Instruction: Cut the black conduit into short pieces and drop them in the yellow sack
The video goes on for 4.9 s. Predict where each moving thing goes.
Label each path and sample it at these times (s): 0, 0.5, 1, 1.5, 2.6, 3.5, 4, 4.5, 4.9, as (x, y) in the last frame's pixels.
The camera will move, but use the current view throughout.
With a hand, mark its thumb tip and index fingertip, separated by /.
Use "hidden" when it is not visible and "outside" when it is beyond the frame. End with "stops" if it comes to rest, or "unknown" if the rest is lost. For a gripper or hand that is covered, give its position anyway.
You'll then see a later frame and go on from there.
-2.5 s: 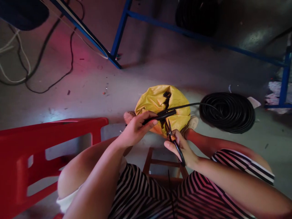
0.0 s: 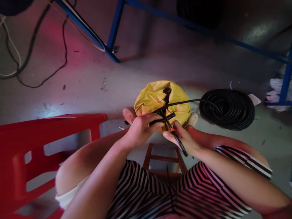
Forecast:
black-handled scissors: (172, 131) (171, 131) (170, 131) (175, 126) (174, 133) stops
coiled black corrugated conduit: (160, 120) (158, 121) (156, 121) (161, 128) (160, 117) (161, 118) (161, 119) stops
left hand: (162, 123)/(163, 120) (161, 123)/(163, 121) (159, 123)/(162, 122) (162, 130)/(164, 128) (160, 121)/(162, 120) (162, 120)/(163, 120) (163, 121)/(163, 124) (163, 125)/(163, 129) (161, 125)/(162, 129)

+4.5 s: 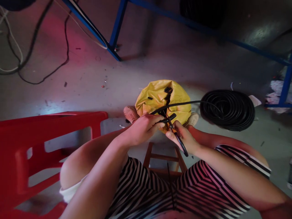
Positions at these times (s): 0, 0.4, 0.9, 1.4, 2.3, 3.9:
black-handled scissors: (174, 131) (174, 130) (173, 131) (172, 135) (177, 124) (256, 90)
coiled black corrugated conduit: (164, 120) (163, 120) (164, 123) (160, 124) (163, 128) (180, 151)
left hand: (165, 124)/(165, 128) (163, 123)/(163, 127) (164, 126)/(162, 131) (161, 127)/(163, 129) (166, 131)/(166, 130) (158, 128)/(159, 124)
right hand: (164, 133)/(170, 131) (165, 133)/(173, 134) (164, 134)/(169, 131) (162, 138)/(172, 136) (163, 132)/(174, 126) (227, 94)/(223, 102)

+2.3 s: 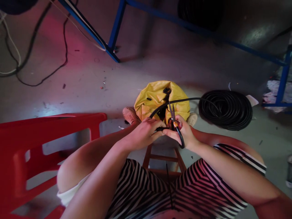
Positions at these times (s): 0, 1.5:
black-handled scissors: (175, 124) (249, 91)
coiled black corrugated conduit: (162, 129) (179, 151)
left hand: (165, 131)/(164, 131) (157, 129)/(157, 124)
right hand: (162, 133)/(173, 127) (222, 95)/(218, 103)

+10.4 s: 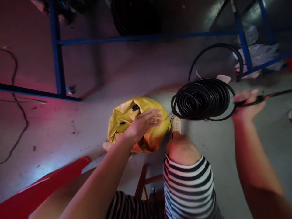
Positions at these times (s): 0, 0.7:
black-handled scissors: (261, 99) (179, 117)
coiled black corrugated conduit: (203, 99) (174, 109)
right hand: (182, 117)/(186, 110) (175, 120)/(178, 117)

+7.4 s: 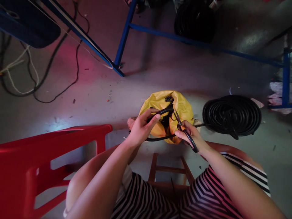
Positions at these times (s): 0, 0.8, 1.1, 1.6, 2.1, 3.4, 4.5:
black-handled scissors: (183, 129) (180, 130) (178, 131) (178, 131) (177, 130) (171, 137) (183, 122)
coiled black corrugated conduit: (162, 111) (165, 117) (166, 117) (165, 116) (164, 118) (157, 126) (164, 132)
left hand: (161, 115)/(160, 116) (166, 119)/(167, 119) (167, 119)/(167, 120) (166, 119)/(166, 121) (166, 120)/(167, 121) (162, 127)/(162, 129) (166, 138)/(163, 136)
right hand: (173, 132)/(182, 132) (169, 132)/(177, 131) (167, 135)/(176, 131) (168, 134)/(176, 131) (167, 133)/(175, 131) (163, 139)/(171, 141) (171, 128)/(177, 123)

